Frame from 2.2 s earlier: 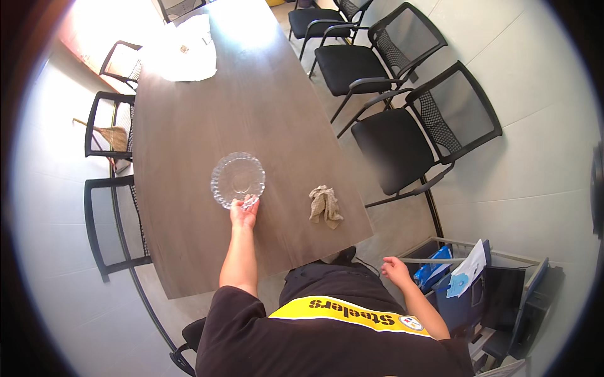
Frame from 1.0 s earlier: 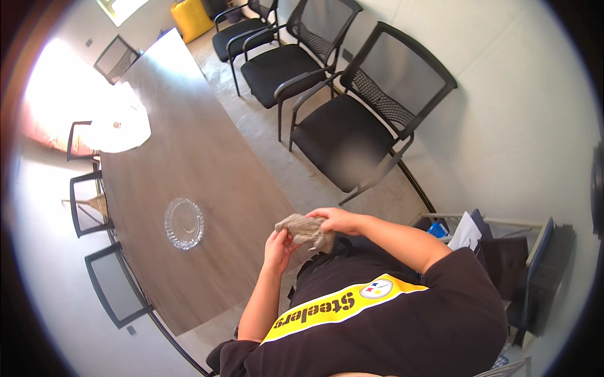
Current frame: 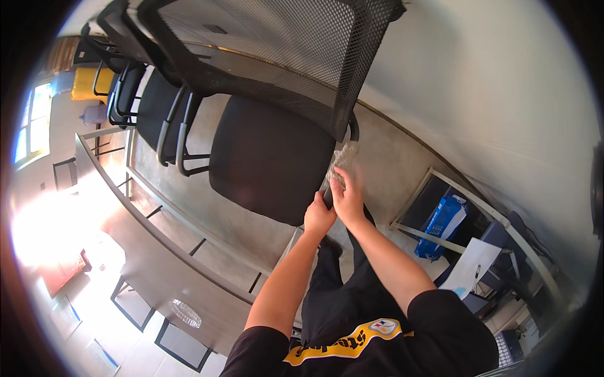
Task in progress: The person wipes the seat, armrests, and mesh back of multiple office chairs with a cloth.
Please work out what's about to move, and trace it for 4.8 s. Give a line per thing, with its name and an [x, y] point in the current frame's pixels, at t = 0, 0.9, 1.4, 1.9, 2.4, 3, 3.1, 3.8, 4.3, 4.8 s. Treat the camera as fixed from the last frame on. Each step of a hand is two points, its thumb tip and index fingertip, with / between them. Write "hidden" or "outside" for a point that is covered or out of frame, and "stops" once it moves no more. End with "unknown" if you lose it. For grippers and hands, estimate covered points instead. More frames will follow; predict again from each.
grey-beige cloth: [342, 160] [353, 149] [341, 193] [321, 251] [337, 213] [331, 225] [313, 229] [232, 71] [221, 96] [191, 160]
left hand: [333, 206]/[324, 192] [334, 204]/[325, 203] [332, 208]/[323, 194] [306, 249]/[315, 242] [319, 215]/[325, 208] [320, 218]/[328, 217] [303, 221]/[309, 221] [210, 70]/[214, 73] [201, 90]/[204, 86] [173, 160]/[177, 156]
right hand: [335, 179]/[339, 170] [348, 153]/[350, 149] [342, 198]/[341, 194] [318, 259]/[310, 256] [318, 189]/[317, 189] [318, 196]/[318, 195] [318, 196]/[319, 196] [323, 204]/[325, 204] stops

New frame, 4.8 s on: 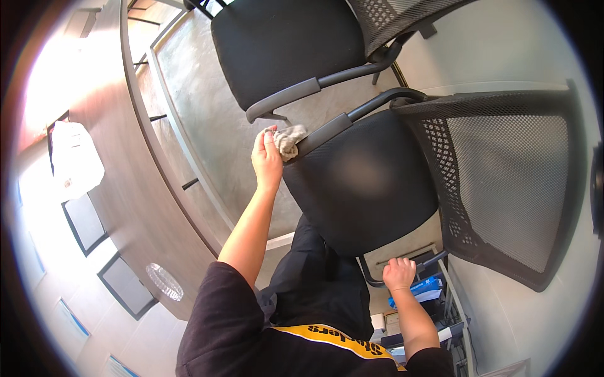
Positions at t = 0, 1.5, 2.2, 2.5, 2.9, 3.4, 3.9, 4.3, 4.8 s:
grey-beige cloth: [288, 140] [298, 134] [321, 66] [335, 77] [398, 76] [331, 75] [330, 85] [350, 106] [356, 112]
left hand: [272, 132]/[277, 126] [286, 136]/[290, 129] [316, 105]/[306, 98] [318, 103]/[307, 98] [317, 104]/[305, 99] [317, 102]/[302, 95] [316, 106]/[307, 102] [316, 120]/[313, 113] [299, 132]/[294, 129]
right hand: [390, 265]/[392, 266] [338, 180]/[340, 165] [335, 94]/[317, 69] [363, 82]/[354, 68] [413, 69]/[415, 62] [325, 98]/[332, 87] [318, 90]/[333, 91] [340, 110]/[352, 113] [347, 116]/[359, 118]

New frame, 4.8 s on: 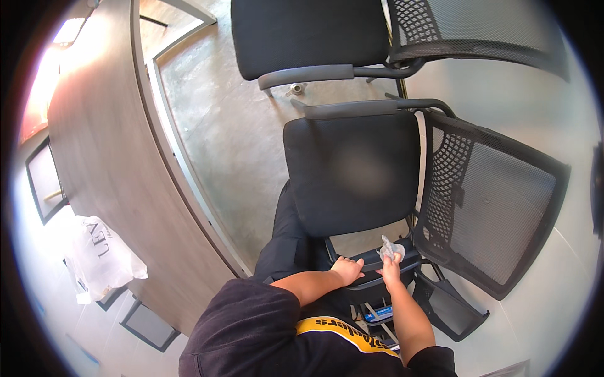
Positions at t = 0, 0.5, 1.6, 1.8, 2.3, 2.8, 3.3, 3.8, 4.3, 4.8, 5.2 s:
grey-beige cloth: [391, 250] [369, 222] [453, 110] [423, 88] [279, 119] [316, 117] [307, 98] [295, 119] [407, 102] [390, 86] [384, 81]
left hand: [363, 275]/[356, 267] [360, 226]/[363, 219] [355, 124]/[359, 100] [353, 123]/[354, 97] [281, 126]/[285, 119] [308, 104]/[311, 103] [299, 99]/[309, 99] [290, 115]/[295, 113] [354, 78]/[353, 64] [331, 69]/[317, 76] [337, 62]/[326, 77]
right hand: [386, 256]/[390, 252] [357, 246]/[370, 229] [455, 123]/[459, 116] [430, 103]/[432, 95] [362, 113]/[358, 105] [373, 95]/[380, 104] [374, 98]/[381, 107] [367, 98]/[375, 105] [424, 92]/[422, 92] [396, 75]/[391, 88] [389, 77]/[386, 91]

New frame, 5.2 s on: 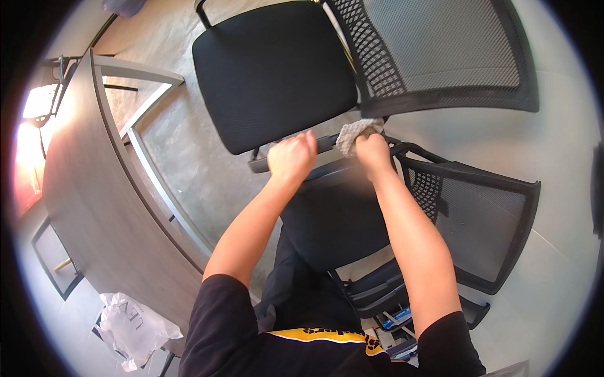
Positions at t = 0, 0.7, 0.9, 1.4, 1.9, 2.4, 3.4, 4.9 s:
grey-beige cloth: [357, 135] [368, 125] [363, 131] [364, 136] [362, 145] [361, 143] outside outside
left hand: [312, 134]/[304, 148] [302, 135]/[297, 145] [302, 138]/[296, 147] [306, 143]/[298, 152] [308, 152]/[300, 160] [307, 150]/[300, 157] outside outside
right hand: [361, 132]/[360, 142] [372, 134]/[380, 141] [367, 136]/[374, 144] [366, 140]/[374, 146] [367, 150]/[374, 151] [367, 148]/[372, 148] outside outside

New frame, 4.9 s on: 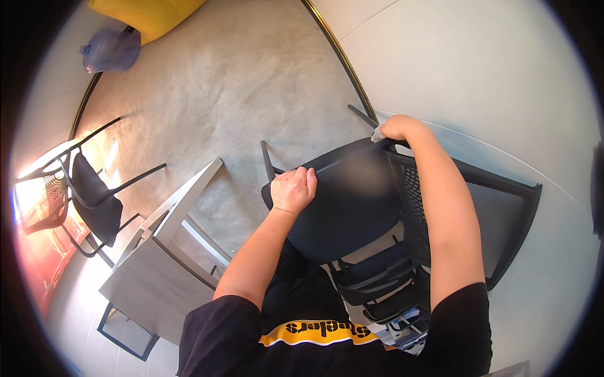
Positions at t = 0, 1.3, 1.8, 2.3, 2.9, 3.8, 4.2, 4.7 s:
grey-beige cloth: [378, 133] [323, 138] [319, 147] [313, 166] [130, 23] [85, 17] [39, 192] [57, 228]
left hand: [311, 169]/[302, 182] [315, 170]/[306, 178] [320, 178]/[311, 183] [142, 145]/[146, 149] [107, 28]/[126, 28] unknown
right hand: [387, 134]/[389, 133] [320, 139]/[328, 140] [323, 144]/[331, 148] [307, 156]/[319, 158] [136, 15]/[139, 29] outside [39, 167]/[51, 169] [50, 225]/[56, 225]

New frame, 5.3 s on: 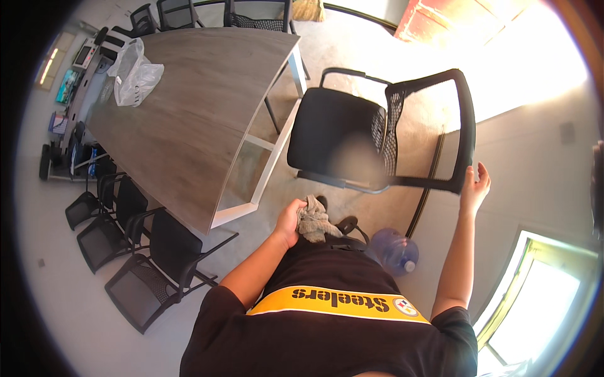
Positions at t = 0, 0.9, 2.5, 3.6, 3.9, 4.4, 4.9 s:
grey-beige cloth: [316, 221] [415, 145] [477, 170] [283, 38] [277, 45] [242, 37] [276, 43]
black mesh-back office chair: [373, 137] [351, 111] [367, 147] [354, 72] stops
left hand: [304, 200]/[314, 204] [404, 145]/[398, 118] [462, 170]/[452, 168] outside outside outside outside
right hand: [471, 167]/[480, 164] [438, 113]/[415, 121] [416, 37]/[412, 44] [287, 36]/[284, 40] [278, 47]/[275, 44] [246, 37]/[244, 36] [276, 42]/[275, 43]

